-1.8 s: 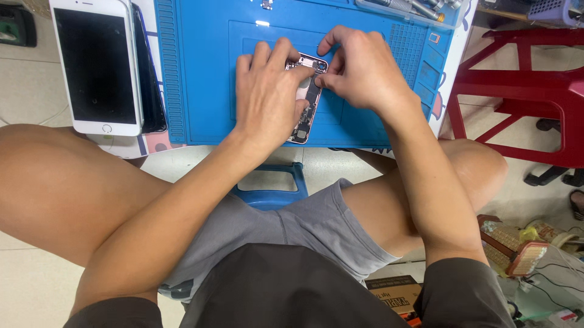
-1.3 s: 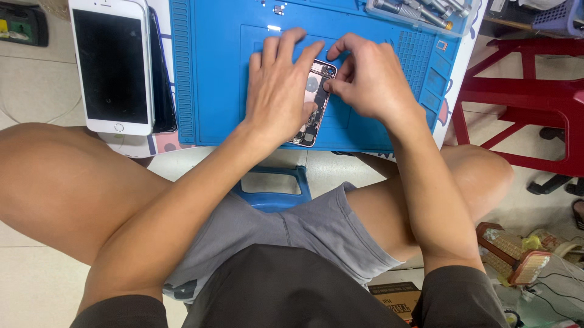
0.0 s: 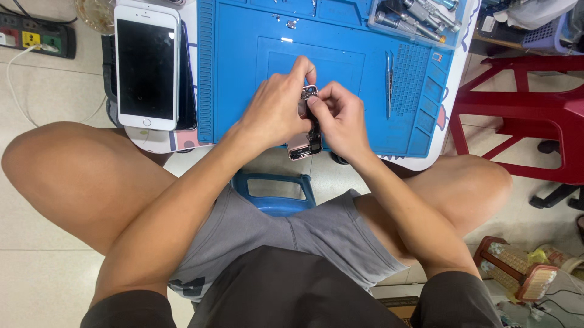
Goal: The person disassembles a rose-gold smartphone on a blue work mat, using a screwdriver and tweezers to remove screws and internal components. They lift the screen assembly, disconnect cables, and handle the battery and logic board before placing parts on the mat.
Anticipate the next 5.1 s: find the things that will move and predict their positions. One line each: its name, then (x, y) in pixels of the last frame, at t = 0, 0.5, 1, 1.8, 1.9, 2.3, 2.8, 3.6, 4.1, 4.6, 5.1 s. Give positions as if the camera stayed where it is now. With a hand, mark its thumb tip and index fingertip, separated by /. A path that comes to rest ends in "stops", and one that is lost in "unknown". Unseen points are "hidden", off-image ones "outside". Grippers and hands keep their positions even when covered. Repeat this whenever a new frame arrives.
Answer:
opened rose-gold smartphone: (304, 123) (302, 124) (313, 122) (334, 97) (335, 97) (334, 99) (335, 99) (329, 95) (330, 97) (335, 94) (349, 86)
left hand: (303, 119)/(310, 85) (303, 119)/(306, 86) (316, 115)/(323, 93) (329, 77)/(334, 70) (329, 78)/(333, 71) (332, 78)/(335, 72) (332, 76)/(335, 72) (329, 91)/(314, 69) (331, 92)/(316, 74) (339, 91)/(312, 81) (341, 94)/(318, 98)
right hand: (312, 98)/(317, 108) (308, 97)/(316, 110) (310, 97)/(311, 92) (342, 89)/(343, 78) (343, 89)/(346, 77) (340, 91)/(347, 78) (344, 90)/(349, 81) (342, 95)/(345, 79) (342, 94)/(347, 85) (340, 93)/(356, 81) (349, 88)/(373, 74)

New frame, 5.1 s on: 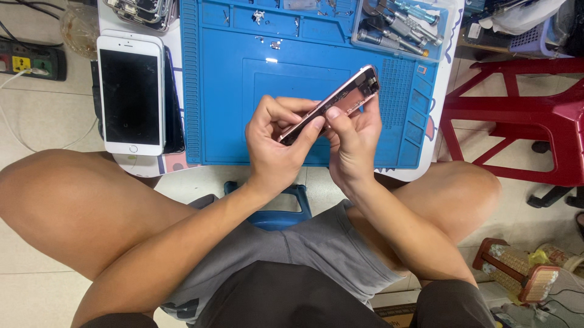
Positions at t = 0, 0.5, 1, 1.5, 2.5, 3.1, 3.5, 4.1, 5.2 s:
opened rose-gold smartphone: (330, 107) (340, 112) (339, 112) (340, 111) (338, 111) (342, 113) (341, 114) (337, 113) (320, 117)
left hand: (321, 117)/(299, 121) (326, 123)/(315, 106) (325, 125)/(315, 108) (324, 124)/(314, 106) (321, 124)/(314, 104) (323, 126)/(317, 107) stops
right hand: (331, 108)/(355, 92) (334, 110)/(345, 107) (334, 109)/(338, 121) (335, 104)/(336, 114) (335, 102)/(338, 105) (337, 111)/(349, 97) (337, 111)/(349, 97) (331, 105)/(335, 111) (326, 118)/(332, 112)

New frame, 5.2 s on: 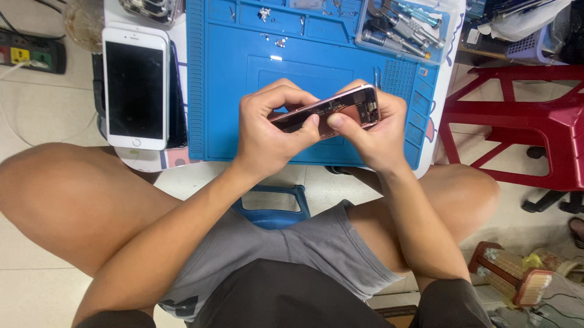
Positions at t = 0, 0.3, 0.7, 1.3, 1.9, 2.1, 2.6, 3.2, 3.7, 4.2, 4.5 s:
opened rose-gold smartphone: (325, 114) (321, 116) (321, 122) (320, 99) (321, 104) (317, 107) (315, 111) (313, 104) (312, 106) stops
left hand: (318, 116)/(318, 105) (320, 117)/(321, 106) (320, 122)/(322, 108) (322, 96)/(310, 79) (315, 94)/(308, 89) (315, 93)/(312, 96) (317, 97)/(318, 98) (313, 89)/(313, 86) stops
right hand: (330, 115)/(336, 109) (324, 123)/(329, 94) (325, 115)/(328, 101) (336, 94)/(353, 90) (331, 97)/(345, 89) (325, 105)/(328, 98) (325, 111)/(327, 110) (322, 101)/(321, 99) (320, 103)/(322, 103) (321, 105)/(322, 104) (318, 108)/(317, 102)

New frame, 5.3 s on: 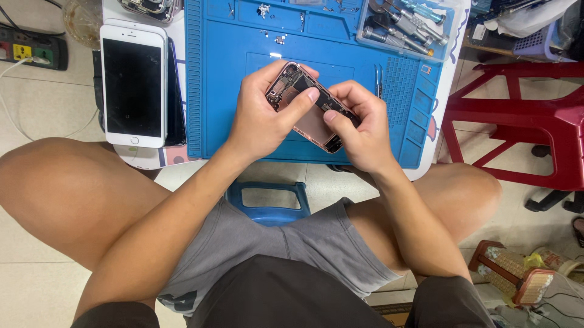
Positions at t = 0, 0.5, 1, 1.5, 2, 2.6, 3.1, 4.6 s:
opened rose-gold smartphone: (312, 108) (316, 111) (314, 93) (311, 97) (315, 117) (309, 132) (308, 130) (305, 146)
curved metal tweezers: (379, 83) (379, 83) (379, 83) (379, 83) (385, 80) (368, 107) (362, 106) (354, 124)
left hand: (315, 88)/(315, 80) (320, 97)/(321, 88) (308, 84)/(307, 65) (302, 79)/(306, 67) (324, 97)/(318, 65) (327, 107)/(323, 81) (327, 109)/(320, 81) (329, 124)/(326, 91)
right hand: (327, 111)/(326, 106) (327, 114)/(334, 105) (332, 95)/(328, 92) (391, 64)/(379, 62) (383, 84)/(388, 87) (357, 99)/(359, 99) (357, 99)/(352, 101) (358, 112)/(361, 109)

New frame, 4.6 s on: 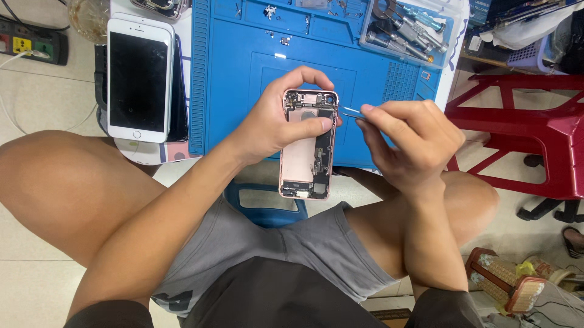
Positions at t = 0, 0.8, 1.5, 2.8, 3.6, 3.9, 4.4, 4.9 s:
opened rose-gold smartphone: (308, 144) (306, 116) (307, 123) (308, 128) (309, 119) (312, 122) stops
curved metal tweezers: (367, 116) (349, 122) (353, 123) (375, 100) (354, 117) (353, 120) stops
left hand: (333, 124)/(331, 91) (318, 107)/(323, 83) (325, 113)/(321, 84) (330, 116)/(321, 80) (306, 81)/(317, 64) (320, 87)/(329, 69) (321, 93)/(329, 72) (320, 95)/(330, 76)
right hand: (361, 113)/(365, 110) (341, 113)/(341, 108) (344, 112)/(344, 109) (374, 100)/(373, 95) (326, 119)/(333, 118) (329, 114)/(328, 114) (326, 115)/(326, 117) (330, 115)/(331, 120)

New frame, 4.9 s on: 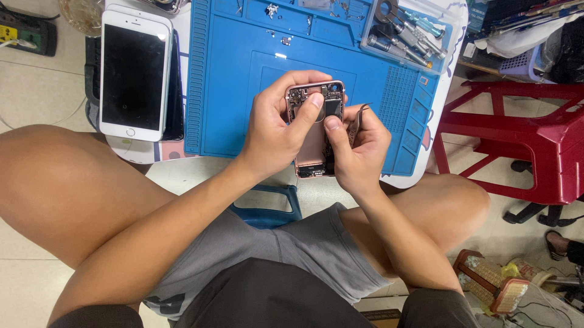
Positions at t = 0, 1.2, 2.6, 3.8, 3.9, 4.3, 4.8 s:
opened rose-gold smartphone: (316, 129) (317, 134) (316, 132) (311, 128) (308, 124) (303, 117) (307, 129)
left hand: (325, 98)/(336, 79) (318, 97)/(325, 81) (328, 108)/(328, 82) (327, 103)/(323, 76) (323, 96)/(316, 71) (318, 92)/(308, 63) (322, 101)/(317, 82)

